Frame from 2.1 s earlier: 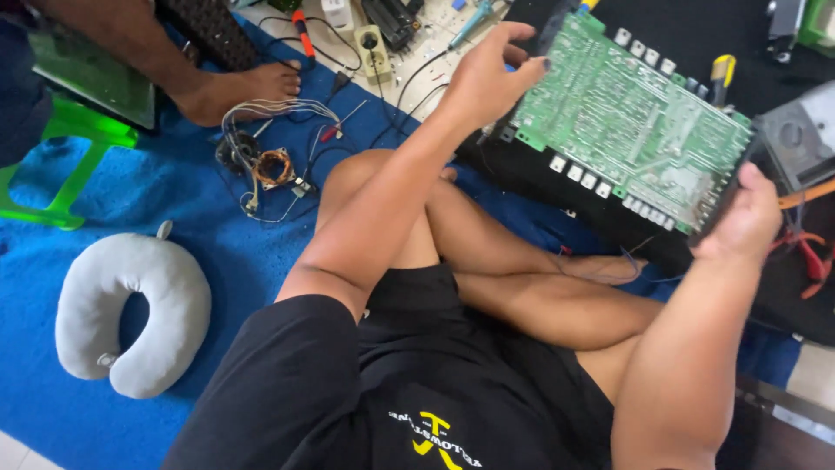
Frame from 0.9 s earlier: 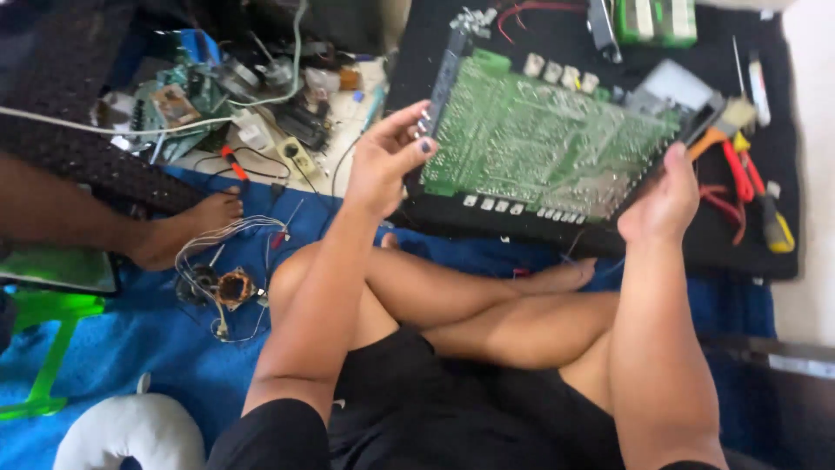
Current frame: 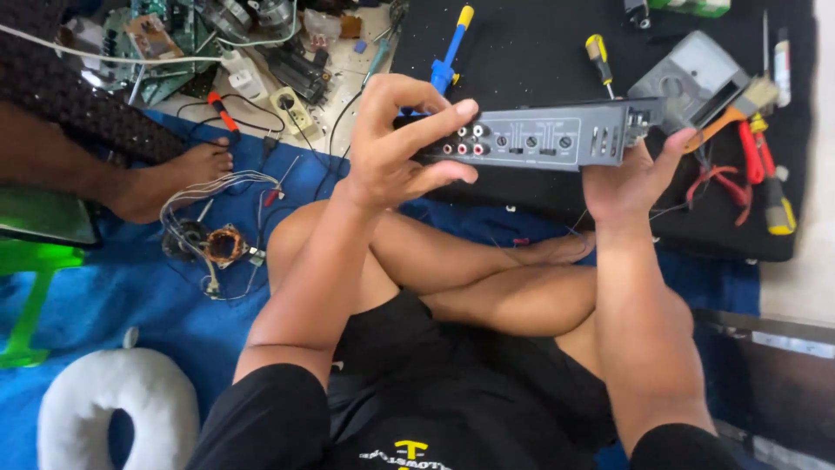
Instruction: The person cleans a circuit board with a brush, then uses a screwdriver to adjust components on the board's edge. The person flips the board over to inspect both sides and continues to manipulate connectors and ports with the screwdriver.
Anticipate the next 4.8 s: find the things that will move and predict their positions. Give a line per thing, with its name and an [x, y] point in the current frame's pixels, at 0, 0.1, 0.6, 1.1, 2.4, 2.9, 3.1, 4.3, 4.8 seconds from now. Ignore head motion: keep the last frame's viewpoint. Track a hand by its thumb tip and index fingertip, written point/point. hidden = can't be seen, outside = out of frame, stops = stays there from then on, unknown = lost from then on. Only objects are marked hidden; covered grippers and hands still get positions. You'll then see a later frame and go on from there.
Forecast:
green circuit board with black connector panel: [535, 134] [527, 136] [509, 147] [520, 127] [633, 124] [610, 137] [604, 145] [596, 154] [592, 155]
yellow and black screwdriver: [599, 59] [599, 59] [599, 59] [599, 59] hidden outside outside outside outside
left hand: [484, 175]/[470, 109] [482, 177]/[460, 115] [473, 196]/[441, 140] [485, 164]/[455, 96] [582, 138]/outside [593, 159]/[546, 18] [590, 162]/[516, 21] [577, 179]/[567, 106] [579, 180]/[567, 111]
right hand: [697, 141]/[613, 102] [684, 131]/[607, 98] [647, 129]/[594, 112] [624, 135]/[600, 138] [691, 134]/[695, 121] outside outside unknown

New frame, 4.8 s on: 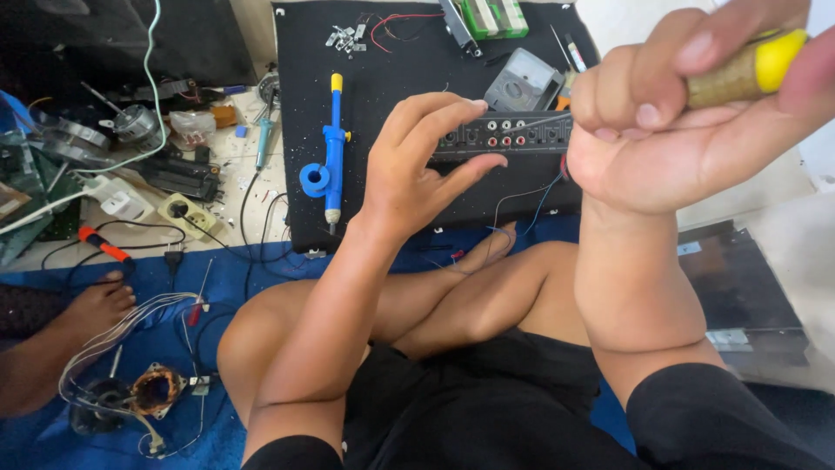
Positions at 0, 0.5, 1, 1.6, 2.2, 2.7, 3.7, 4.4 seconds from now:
green circuit board with black connector panel: [504, 134] [509, 134] [509, 136] [507, 140] [514, 146] [506, 136] [499, 112] [485, 116]
yellow and black screwdriver: [731, 76] [679, 77] [686, 75] [691, 116] [725, 117] [690, 100] [628, 24] hidden
left hand: [499, 159]/[477, 107] [503, 161]/[485, 115] [501, 166]/[483, 116] [496, 166]/[479, 134] [499, 174]/[484, 147] [494, 164]/[479, 141] [489, 134]/[477, 113] [480, 132]/[477, 107]
right hand: outside/[706, 55] outside/[701, 37] [817, 72]/[714, 35] [801, 135]/[730, 71] [695, 141]/[719, 86] outside/[719, 49] [536, 84]/[567, 68] [546, 72]/[537, 62]

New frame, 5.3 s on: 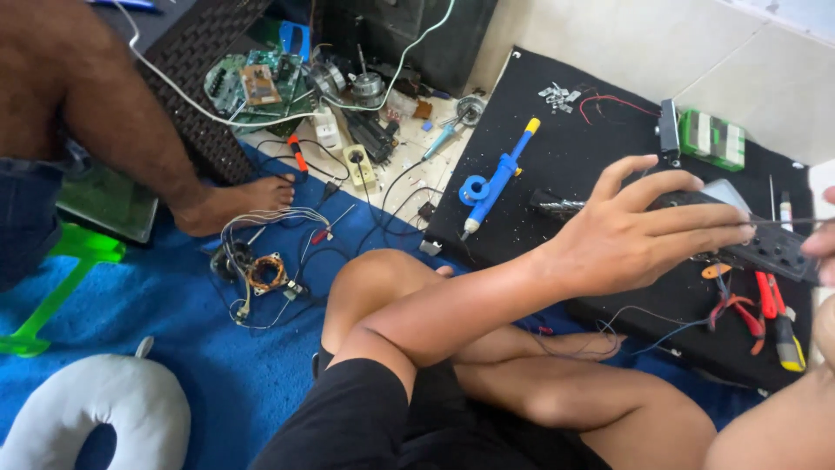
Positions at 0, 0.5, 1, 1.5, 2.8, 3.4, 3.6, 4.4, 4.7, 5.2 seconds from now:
green circuit board with black connector panel: [744, 238] [773, 247] [777, 252] [763, 246] [754, 239] [755, 241] [755, 242] [753, 242] [761, 247] [691, 240]
yellow and black screwdriver: hidden outside outside outside outside outside outside outside outside [785, 232]
left hand: [706, 241]/[749, 222] [721, 251]/[733, 239] [721, 255]/[729, 240] [719, 251]/[734, 231] [724, 251]/[743, 225] [722, 251]/[741, 230] [721, 251]/[740, 231] [719, 242]/[729, 233] [713, 241]/[724, 227] [616, 196]/[625, 182]

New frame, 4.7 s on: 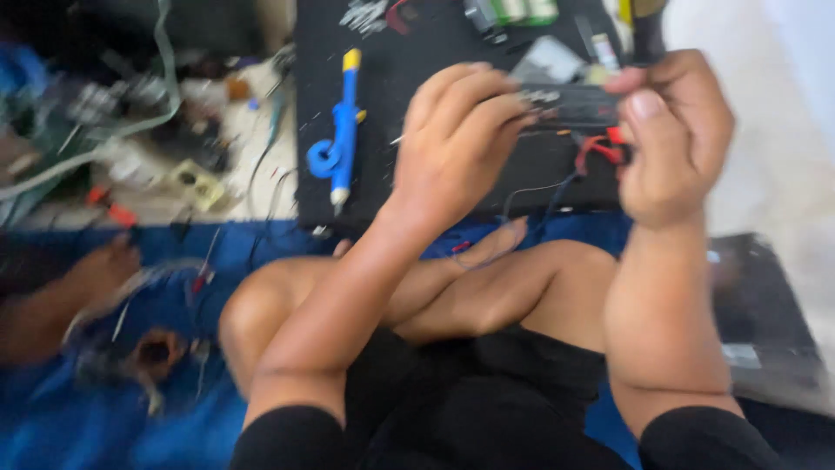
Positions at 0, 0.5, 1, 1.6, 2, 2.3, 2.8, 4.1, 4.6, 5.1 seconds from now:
green circuit board with black connector panel: [561, 107] [510, 122] [507, 129] [517, 107] [555, 98] [562, 97] [566, 101] [561, 100] [556, 104] [563, 108]
yellow and black screwdriver: [646, 29] [578, 81] [569, 84] [569, 54] outside outside outside [810, 65] [786, 41] [794, 31]
left hand: [522, 118]/[521, 102] [422, 109]/[419, 91] [309, 116]/[312, 110] [465, 156]/[412, 56] [509, 128]/[523, 89] [510, 123]/[526, 98] [514, 120]/[538, 107] [511, 125]/[535, 107] [511, 127]/[537, 112] [511, 128]/[539, 116]
right hand: [630, 101]/[633, 85] [529, 148]/[578, 114] [536, 154]/[580, 117] [541, 140]/[587, 104] [824, 99]/[763, 62] outside outside/[819, 97] outside outside outside

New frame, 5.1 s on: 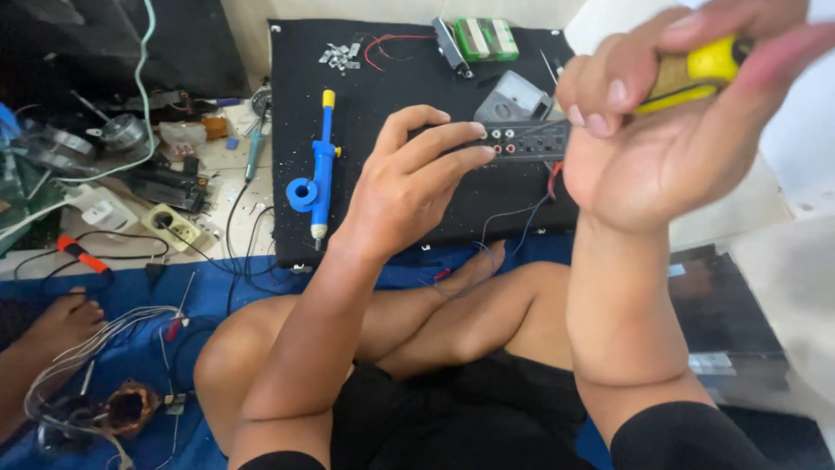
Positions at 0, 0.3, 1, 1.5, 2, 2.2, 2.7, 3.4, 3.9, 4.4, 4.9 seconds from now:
green circuit board with black connector panel: [511, 141] [511, 141] [513, 141] [508, 136] [505, 133] [505, 131] stops
yellow and black screwdriver: [672, 81] [653, 82] [688, 79] [682, 66] [653, 27] [652, 59] [659, 52] [666, 43] [654, 35] [671, 44] [587, 43]
right hand: [815, 63]/[692, 43] [808, 53]/[690, 31] [806, 40]/[683, 52] [834, 47]/[674, 41] [606, 69]/[609, 13] [544, 97]/[573, 46] [542, 103]/[568, 85] [530, 105]/[545, 86] [534, 108]/[544, 81] [538, 106]/[550, 75] [560, 123]/[557, 106]

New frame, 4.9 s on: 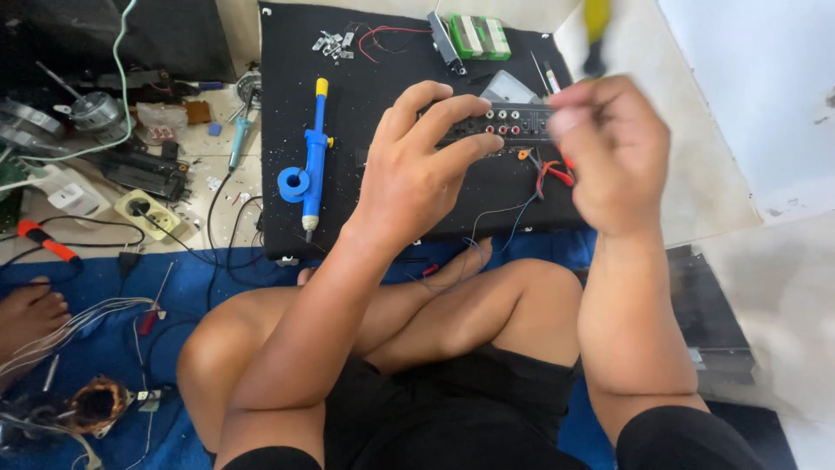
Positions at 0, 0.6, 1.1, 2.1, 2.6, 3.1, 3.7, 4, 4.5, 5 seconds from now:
green circuit board with black connector panel: [506, 123] [485, 126] [502, 132] [526, 138] [507, 156] [476, 180] [470, 183] [473, 186] [499, 209] [460, 207]
yellow and black screwdriver: [596, 39] [485, 81] [569, 133] [712, 171] [643, 185] [574, 198] [588, 202] [596, 203] [555, 220] hidden
left hand: [473, 149]/[491, 138] [471, 145]/[495, 135] [494, 162]/[494, 144] [500, 161]/[502, 159] [512, 193]/[514, 183] [239, 126]/[213, 118] [248, 131]/[252, 124] [306, 93]/[307, 79] [497, 231]/[523, 198] [403, 218]/[449, 141]
right hand: [565, 118]/[563, 102] [516, 131]/[521, 120] [523, 179]/[529, 167] [582, 177]/[614, 196] [514, 166]/[537, 161] [513, 182]/[536, 163] [502, 185]/[504, 158] [488, 176]/[504, 164] [453, 220]/[495, 184] [450, 211]/[461, 192]

